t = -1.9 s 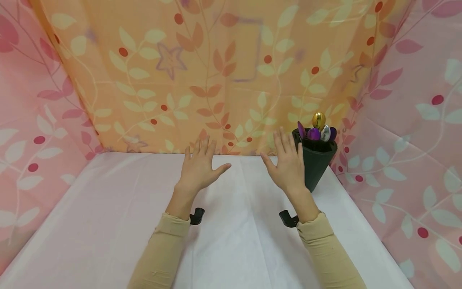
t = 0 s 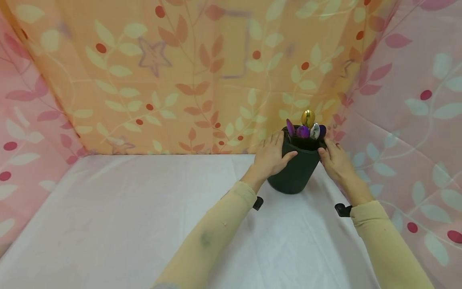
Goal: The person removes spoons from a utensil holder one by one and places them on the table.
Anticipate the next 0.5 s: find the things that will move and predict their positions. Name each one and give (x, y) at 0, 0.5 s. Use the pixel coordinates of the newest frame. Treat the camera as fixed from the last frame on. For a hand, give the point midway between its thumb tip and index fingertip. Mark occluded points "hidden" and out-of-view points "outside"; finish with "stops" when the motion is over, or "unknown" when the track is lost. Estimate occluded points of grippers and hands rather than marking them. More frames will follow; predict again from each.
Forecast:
dark green utensil holder: (297, 163) (286, 164)
left hand: (290, 140) (277, 142)
right hand: (323, 140) (310, 141)

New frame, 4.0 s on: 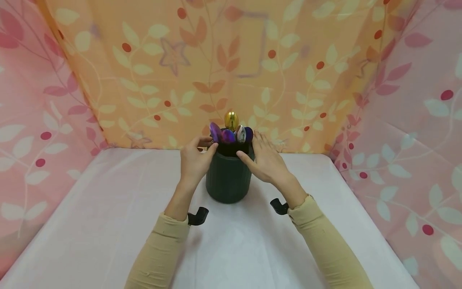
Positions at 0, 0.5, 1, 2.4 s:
pink-handled spoon: hidden hidden (212, 136) (198, 126)
left hand: (214, 142) (213, 140) (210, 133) (177, 106)

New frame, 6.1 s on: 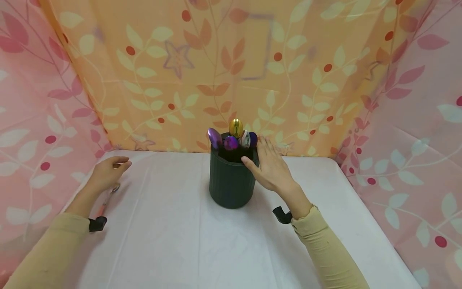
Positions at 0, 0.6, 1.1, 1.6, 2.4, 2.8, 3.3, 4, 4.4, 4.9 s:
iridescent spoon with ornate handle: (214, 137) (214, 137) (214, 137) (214, 137) (215, 138) (214, 136) (210, 131) (201, 128) (191, 125) (170, 140)
left hand: (128, 160) (167, 137) (196, 131) (208, 130) (211, 132) (207, 130) (200, 125) (184, 116) (165, 109) (145, 124)

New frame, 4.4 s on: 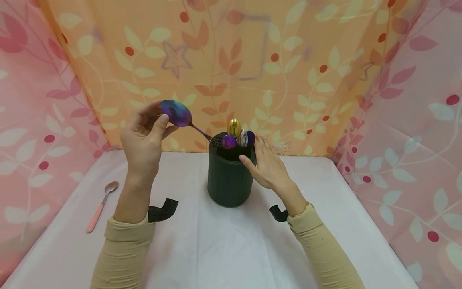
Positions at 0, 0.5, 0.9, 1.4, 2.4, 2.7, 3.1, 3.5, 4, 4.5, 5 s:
iridescent spoon with ornate handle: (190, 124) (169, 139) (156, 156) (138, 177) (119, 201) (119, 204) stops
left hand: (164, 108) (144, 123) (139, 138) (128, 152) (121, 171) (120, 174) (119, 178) (121, 180) (120, 180) (119, 180) (131, 167)

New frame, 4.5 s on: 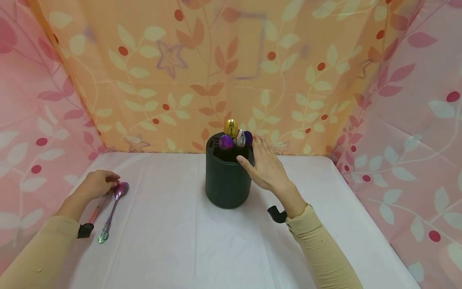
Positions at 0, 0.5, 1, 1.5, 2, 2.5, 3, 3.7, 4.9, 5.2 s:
iridescent spoon with slim plain handle: (226, 142) (226, 142) (226, 142) (226, 142) (226, 142) (227, 142) (227, 143) (222, 137) (185, 130) (174, 127)
left hand: (115, 182) (127, 169) (156, 148) (185, 141) (209, 137) (219, 140) (220, 141) (214, 133) (163, 118) (145, 115)

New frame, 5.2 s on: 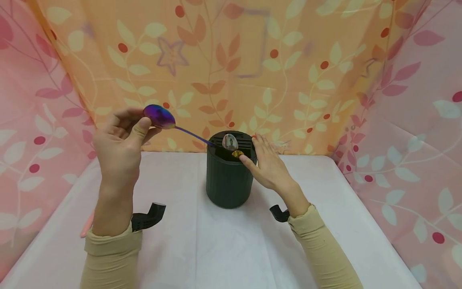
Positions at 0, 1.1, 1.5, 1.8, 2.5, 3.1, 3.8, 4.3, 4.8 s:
iridescent spoon with slim plain handle: (175, 127) (144, 164) (134, 188) (130, 199) (130, 205) stops
left hand: (146, 114) (128, 141) (130, 159) (128, 167) (131, 172) (132, 179) (131, 181) (135, 172) (155, 149)

